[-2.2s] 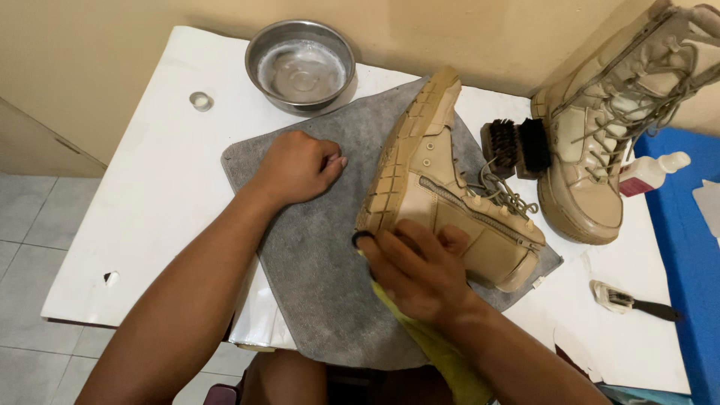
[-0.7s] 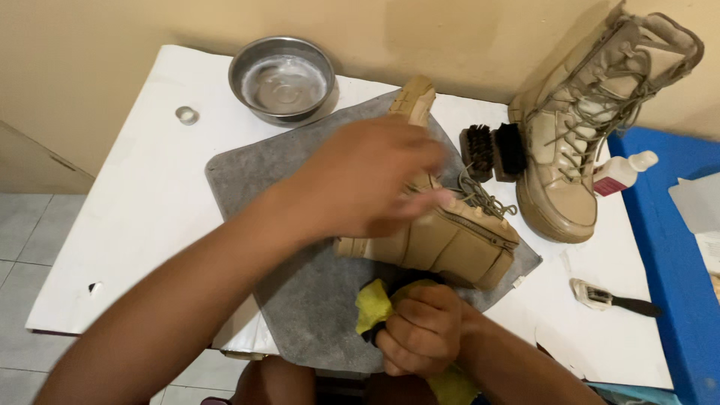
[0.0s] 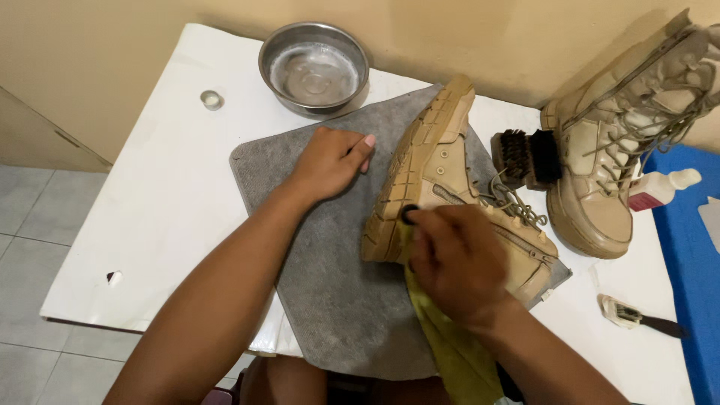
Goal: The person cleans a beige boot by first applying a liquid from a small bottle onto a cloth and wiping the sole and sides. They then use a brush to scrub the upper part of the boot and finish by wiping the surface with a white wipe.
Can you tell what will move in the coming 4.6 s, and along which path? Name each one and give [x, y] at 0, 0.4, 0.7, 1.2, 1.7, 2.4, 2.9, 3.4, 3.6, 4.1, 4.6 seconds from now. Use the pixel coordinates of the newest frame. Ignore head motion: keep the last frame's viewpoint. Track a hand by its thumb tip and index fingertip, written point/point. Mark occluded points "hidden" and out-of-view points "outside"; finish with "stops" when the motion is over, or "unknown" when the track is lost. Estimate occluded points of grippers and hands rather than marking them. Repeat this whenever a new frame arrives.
right hand: [419, 225]/[415, 215] [376, 273]/[378, 251] [381, 245]/[383, 238] [379, 258]/[375, 250] [394, 271]/[389, 259] [393, 239]/[387, 229] [386, 244]/[379, 240] [386, 249]/[377, 248] [391, 241]/[382, 239] [390, 265]/[378, 242] [388, 251]/[381, 252]

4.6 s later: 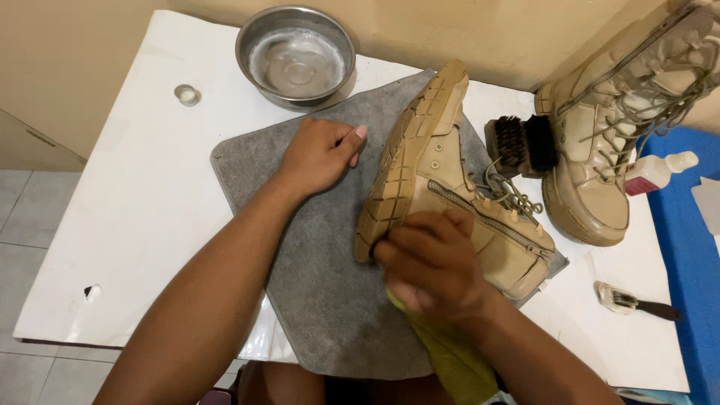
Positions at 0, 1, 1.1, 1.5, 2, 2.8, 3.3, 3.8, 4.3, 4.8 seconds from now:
yellow cloth with black trim: [450, 352] [452, 354] [446, 348] [451, 353] [450, 352] [451, 354] [450, 352] [451, 351] [449, 352] [476, 316]
right hand: [382, 255]/[375, 256] [382, 250]/[374, 246] [383, 243]/[376, 239] [380, 258]/[375, 252] [385, 250]/[372, 244] [384, 250]/[375, 245] [388, 249]/[377, 246] [389, 245]/[381, 244] [392, 247]/[378, 240] [512, 229]/[501, 236]

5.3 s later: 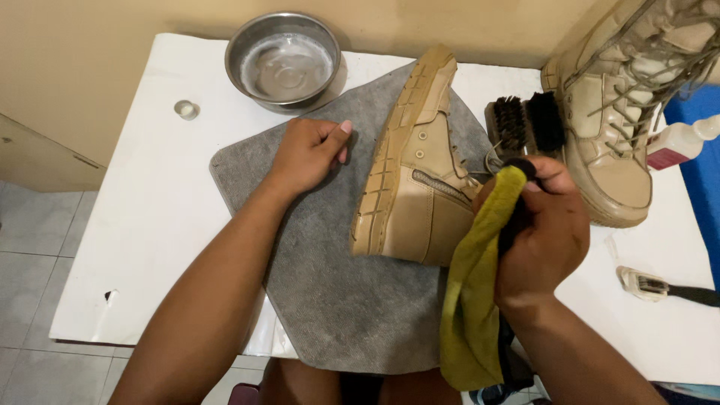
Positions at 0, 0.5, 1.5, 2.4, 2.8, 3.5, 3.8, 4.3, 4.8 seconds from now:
yellow cloth with black trim: [472, 292] [463, 292] [452, 280] [459, 323] [455, 323] [455, 323] [456, 324] [455, 327] [458, 344]
right hand: [525, 188]/[522, 174] [504, 194]/[499, 177] [494, 183]/[523, 146] [435, 228]/[434, 183] [439, 228]/[423, 210] [438, 228]/[431, 189] [434, 239]/[416, 214] [435, 240]/[415, 212] [449, 301]/[393, 269]

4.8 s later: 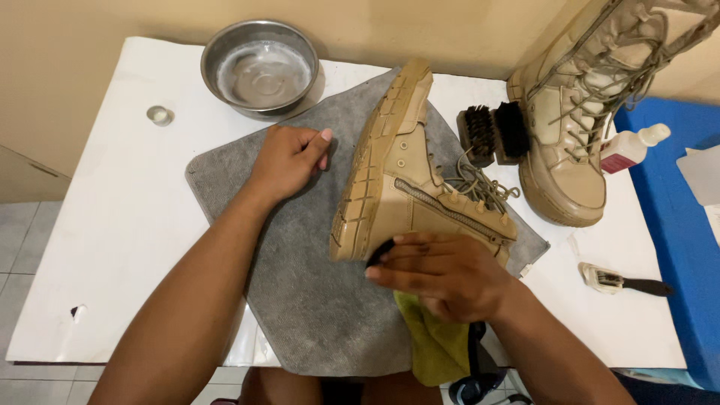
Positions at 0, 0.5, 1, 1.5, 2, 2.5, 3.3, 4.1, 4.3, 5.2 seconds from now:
beige lace-up boot: [414, 189] [414, 189] [414, 189] [414, 189] [414, 189] [414, 189] [402, 170] [417, 126] [401, 125] [343, 136]
yellow cloth with black trim: [439, 340] [455, 276] [442, 288] [443, 334] [439, 345] [430, 387] [446, 377] [447, 373] [444, 350] [437, 272]
left hand: [331, 132]/[324, 167] [329, 129]/[321, 167] [328, 130]/[320, 167] [327, 131]/[321, 167] [332, 131]/[324, 167] [331, 121]/[308, 159] [433, 287]/[491, 186] [424, 160]/[421, 63] [413, 139]/[396, 59] [292, 115]/[295, 72]
right hand: [430, 299]/[375, 271] [531, 190]/[563, 157] [473, 197]/[474, 177] [412, 273]/[383, 256] [406, 294]/[365, 272] [392, 356]/[362, 336] [386, 396]/[340, 373] [390, 376]/[344, 357] [469, 291]/[415, 276] [488, 182]/[512, 156]

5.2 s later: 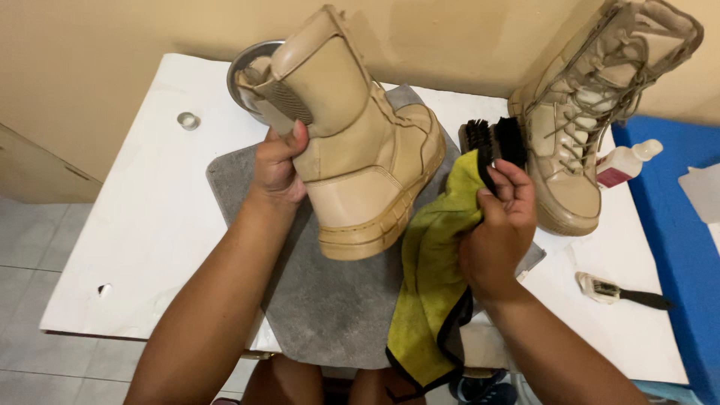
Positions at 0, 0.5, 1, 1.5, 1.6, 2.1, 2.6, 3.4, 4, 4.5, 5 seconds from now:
beige lace-up boot: [349, 146] [351, 160] [365, 170] [365, 171] [372, 172] [364, 170] [370, 168] [367, 169] [367, 171] [352, 163] [368, 171]
yellow cloth with black trim: [433, 276] [412, 303] [410, 342] [411, 340] [409, 339] [409, 338] [409, 336] [410, 331] [409, 333] [413, 324] [413, 330]
left hand: [304, 126]/[309, 89] [314, 143]/[314, 93] [340, 164]/[351, 115] [347, 162]/[344, 106] [355, 164]/[350, 108] [348, 158]/[344, 103] [352, 159]/[348, 107] [350, 161]/[346, 105] [348, 162]/[346, 107] [325, 141]/[321, 98] [349, 159]/[345, 109]
right hand: [482, 191]/[505, 168] [432, 255]/[441, 224] [380, 268]/[386, 242] [378, 285]/[355, 257] [377, 268]/[360, 243] [371, 281]/[346, 258] [376, 278]/[344, 251] [376, 269]/[348, 247] [367, 276]/[336, 258] [393, 257]/[363, 242] [387, 274]/[351, 255]

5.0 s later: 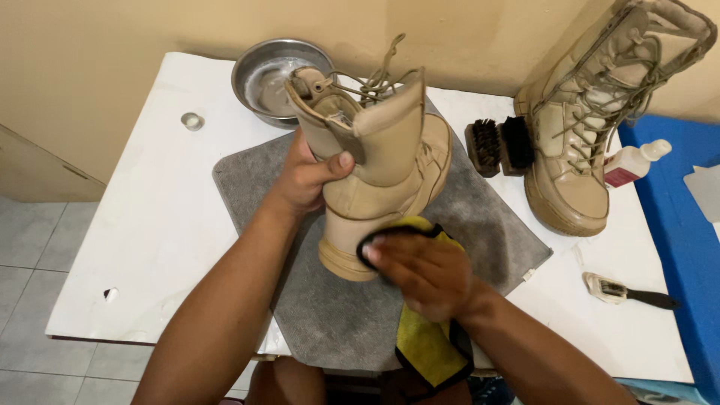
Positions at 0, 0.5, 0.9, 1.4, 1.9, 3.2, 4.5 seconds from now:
yellow cloth with black trim: [428, 332] [427, 331] [428, 336] [426, 329] [428, 328] [431, 299] [432, 329]
left hand: [358, 157]/[353, 107] [350, 149]/[346, 99] [362, 166]/[356, 105] [367, 172]/[366, 115] [363, 164]/[360, 106] [379, 165]/[372, 104] [388, 167]/[381, 114]
right hand: [400, 275]/[363, 256] [392, 277]/[353, 257] [385, 293]/[346, 273] [379, 276]/[346, 259] [381, 272]/[352, 253] [472, 224]/[458, 203] [471, 323]/[450, 293]

